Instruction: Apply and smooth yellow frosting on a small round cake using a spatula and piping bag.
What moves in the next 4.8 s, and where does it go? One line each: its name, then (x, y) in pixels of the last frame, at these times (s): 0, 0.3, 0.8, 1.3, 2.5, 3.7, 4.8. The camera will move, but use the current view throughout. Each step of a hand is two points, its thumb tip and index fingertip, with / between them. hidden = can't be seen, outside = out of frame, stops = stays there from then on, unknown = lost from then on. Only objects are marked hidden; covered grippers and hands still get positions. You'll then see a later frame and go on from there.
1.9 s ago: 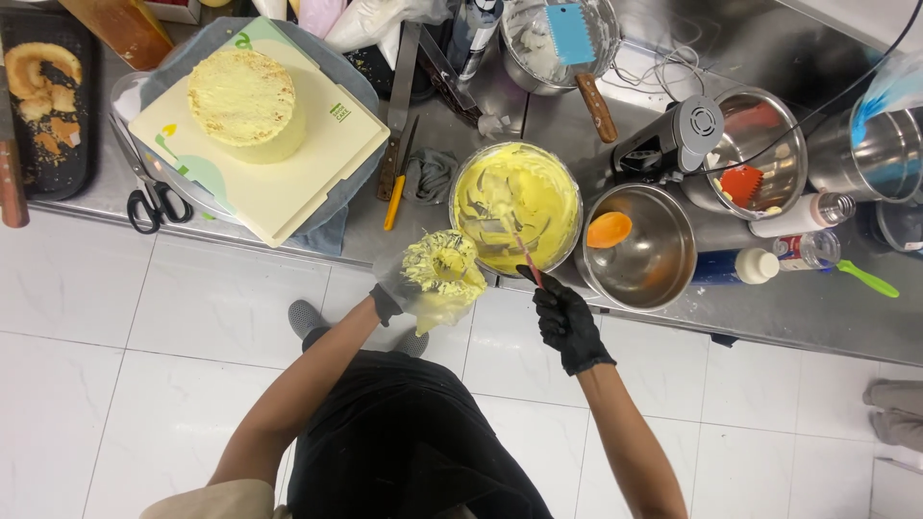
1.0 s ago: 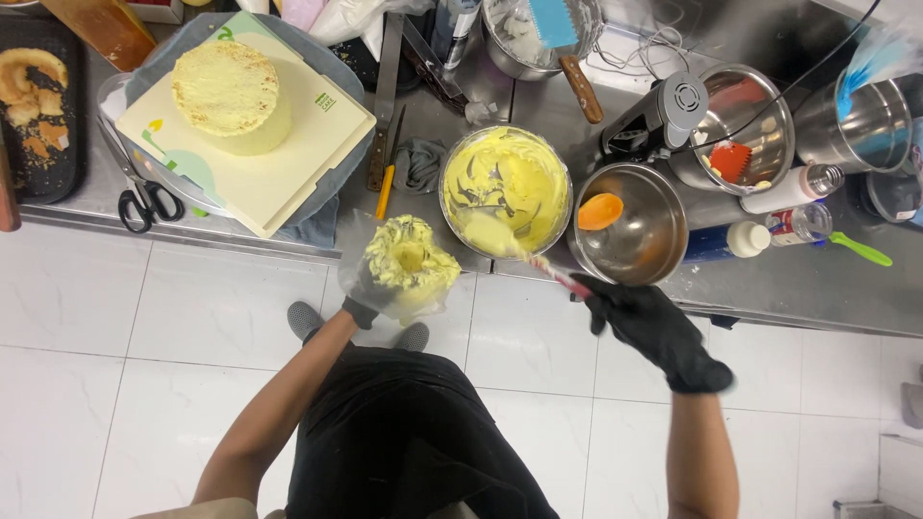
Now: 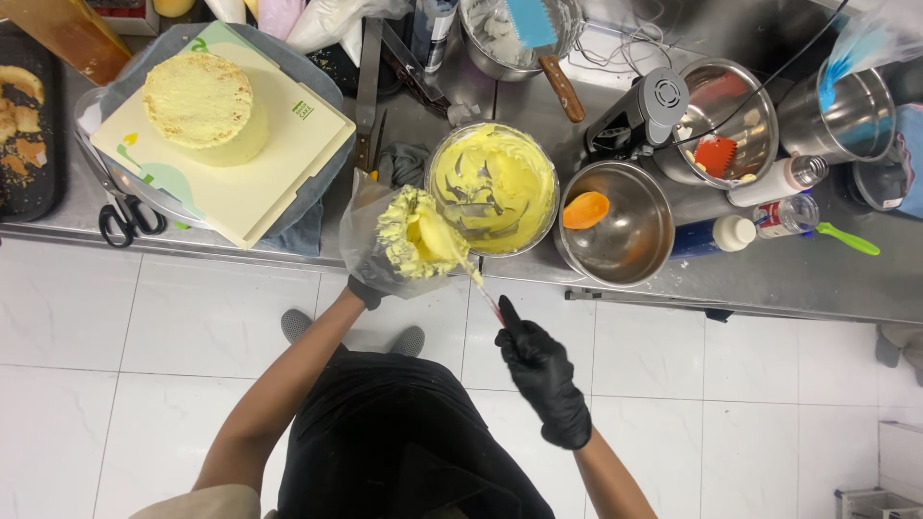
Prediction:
piping bag of pale yellow frosting: (408, 238) (417, 256) (401, 237) (416, 259) (439, 257) (441, 200) (229, 279)
red-handled spatula: (476, 281) (461, 313) (513, 232) hidden hidden hidden (518, 234)
left hand: (415, 256)/(425, 221) (415, 251)/(426, 218) (402, 256)/(394, 216) (407, 276)/(400, 243) (459, 246)/(459, 199) (457, 216)/(456, 193) (108, 264)/(175, 301)
right hand: (508, 344)/(505, 305) (535, 373)/(521, 331) (534, 259)/(536, 248) (519, 233)/(506, 233) (437, 226)/(403, 192) (492, 211)/(485, 199) (517, 248)/(557, 225)

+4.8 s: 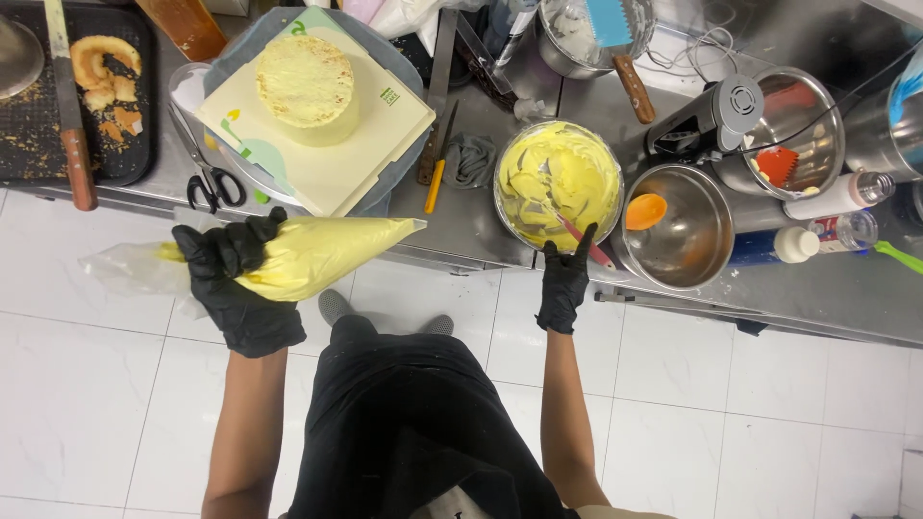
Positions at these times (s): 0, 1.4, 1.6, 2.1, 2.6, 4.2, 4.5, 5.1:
piping bag of pale yellow frosting: (281, 257) (272, 293) (342, 333) (446, 319) (436, 357) (558, 149) (488, 177) (475, 170)
round yellow cake on square board and turntable: (312, 101) (312, 101) (312, 101) (312, 101) (312, 101) (325, 142) (326, 125) (344, 134)
left hand: (174, 235)/(231, 275) (160, 252)/(210, 301) (276, 277)/(315, 305) (407, 300)/(451, 259) (416, 314)/(454, 266) (276, 228)/(288, 230) (234, 195)/(274, 187) (251, 213)/(307, 210)
right hand: (549, 246)/(592, 225) (395, 288)/(394, 275) (404, 323)/(404, 308) (438, 277)/(420, 264) (445, 294)/(424, 264) (597, 139)/(566, 110) (539, 144)/(517, 137) (512, 145)/(491, 148)

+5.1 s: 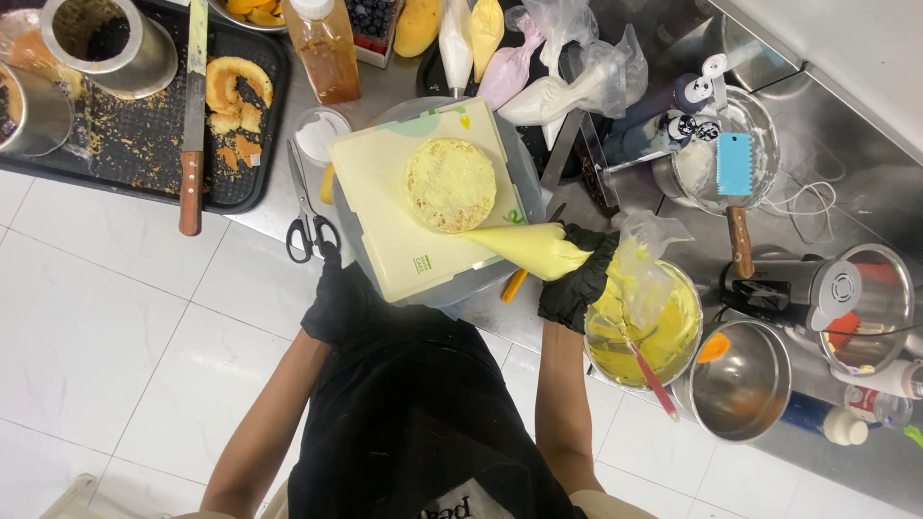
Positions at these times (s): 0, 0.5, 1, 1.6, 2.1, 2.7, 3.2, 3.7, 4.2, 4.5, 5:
piping bag of pale yellow frosting: (560, 252) (561, 248) (567, 258) (558, 249) (564, 244) (577, 251) (612, 242) (572, 262) (554, 252) (555, 249) (574, 233)
left hand: (328, 240)/(378, 241) (330, 232)/(377, 231) (309, 224)/(363, 221) (301, 223)/(355, 226) (272, 216)/(328, 212) (287, 217)/(331, 214) (284, 197)/(329, 205) (364, 226)/(380, 212) (396, 264)/(407, 250) (319, 228)/(362, 230) (293, 225)/(353, 226)
right hand: (605, 240)/(583, 237) (610, 238)/(591, 246) (616, 243)/(598, 258) (611, 234)/(596, 250) (610, 228)/(601, 240) (623, 232)/(608, 244) (684, 234)/(648, 230) (625, 242)/(606, 231) (598, 235)/(583, 233) (606, 233)/(594, 229) (634, 218)/(608, 221)

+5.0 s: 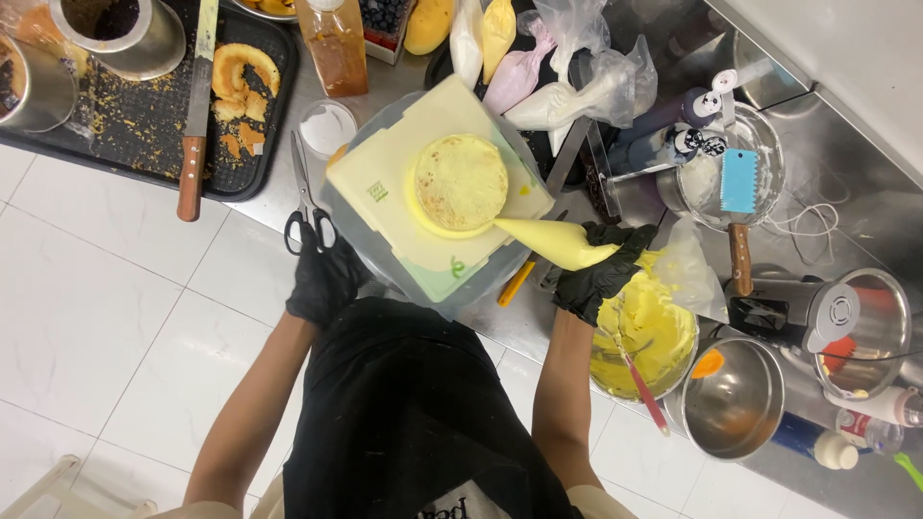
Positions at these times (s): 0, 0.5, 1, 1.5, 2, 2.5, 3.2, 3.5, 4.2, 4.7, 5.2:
piping bag of pale yellow frosting: (584, 247) (591, 257) (583, 248) (586, 245) (673, 304) (583, 260) (593, 259) (586, 249) (680, 245) (606, 232) (600, 238)
left hand: (305, 226)/(365, 229) (305, 217)/(363, 215) (285, 211)/(340, 205) (322, 217)/(378, 220) (325, 211)/(382, 218) (372, 233)/(403, 223) (296, 211)/(342, 208) (321, 216)/(370, 231) (300, 203)/(348, 206) (429, 279)/(422, 241) (297, 215)/(340, 215)
right hand: (645, 236)/(619, 237) (655, 259)/(648, 236) (642, 227)/(621, 232) (642, 228)/(640, 212) (721, 292)/(730, 255) (632, 241)/(612, 240) (651, 237)/(625, 234) (640, 227)/(624, 215) (682, 231)/(658, 223) (628, 215)/(601, 223) (620, 219)/(584, 239)

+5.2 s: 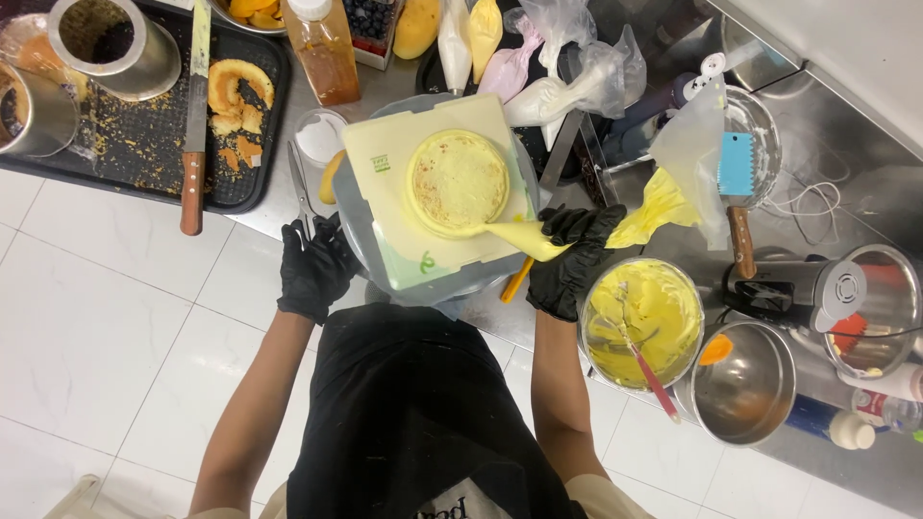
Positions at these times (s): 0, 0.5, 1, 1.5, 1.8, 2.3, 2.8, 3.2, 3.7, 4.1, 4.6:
piping bag of pale yellow frosting: (591, 231) (588, 224) (583, 205) (594, 184) (604, 180) (657, 184) (582, 139) (562, 121) stops
long wooden-handled palette knife: (196, 123) (196, 123) (196, 123) (196, 123) (196, 123) (196, 123) (196, 123) (192, 117) (249, 166) (534, 171) (560, 220)
round yellow cake on square board and turntable: (453, 186) (453, 198) (440, 195) (448, 177) (456, 179) (458, 195) (455, 203) (455, 203) (455, 203) (455, 203) (464, 202)
left hand: (290, 224)/(333, 222) (287, 221)/(342, 214) (293, 226)/(329, 220) (314, 230)/(358, 239) (290, 222)/(343, 220) (282, 209)/(339, 211) (294, 207)/(319, 203) (209, 207)/(183, 209) (322, 283)/(328, 277) (479, 361)/(495, 326) (378, 286)/(402, 269)
right hand: (612, 211)/(577, 233) (619, 209)/(601, 221) (606, 186)/(579, 206) (608, 158)/(598, 162) (631, 157)/(634, 148) (686, 178)/(671, 163) (564, 149)/(587, 136) (551, 147)/(565, 158) (598, 287)/(580, 277) (510, 263)/(542, 201) (576, 268)/(572, 231)

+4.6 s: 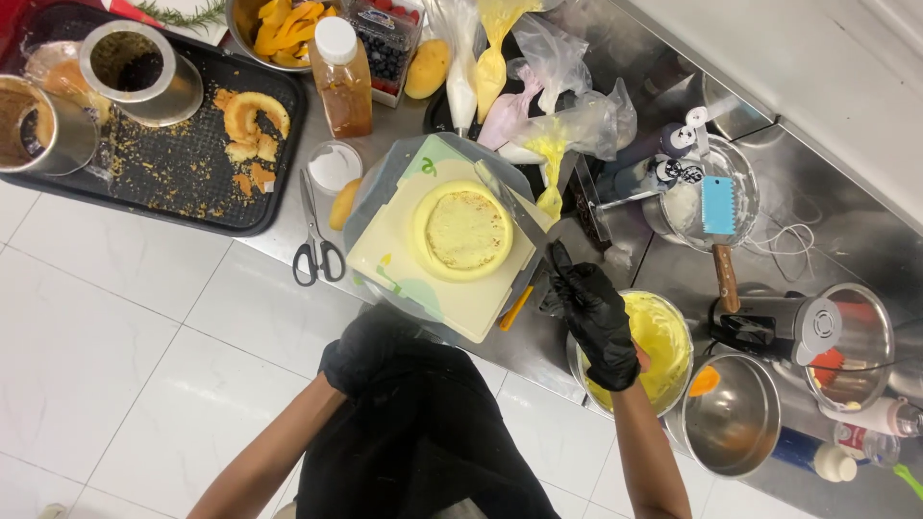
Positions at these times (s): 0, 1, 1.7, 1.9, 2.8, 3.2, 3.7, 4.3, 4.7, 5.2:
long wooden-handled palette knife: (548, 252) (536, 285) (552, 264) (535, 288) (528, 296) (530, 258) (542, 244) (503, 197) (487, 203) (481, 195)
left hand: (375, 310)/(398, 294) (318, 253)/(368, 255) (333, 253)/(391, 255) (303, 246)/(359, 244) (318, 255)/(365, 254) (345, 265)/(382, 256) (347, 268)/(392, 260) (327, 258)/(374, 248) (328, 258)/(371, 252) (356, 266)/(403, 260)
right hand: (563, 296)/(559, 261) (556, 311)/(544, 277) (565, 301)/(560, 262) (562, 319)/(548, 286) (549, 333)/(542, 302) (549, 296)/(541, 273) (565, 278)/(557, 245) (453, 237)/(471, 215) (442, 251)/(456, 225) (444, 237)/(454, 214)

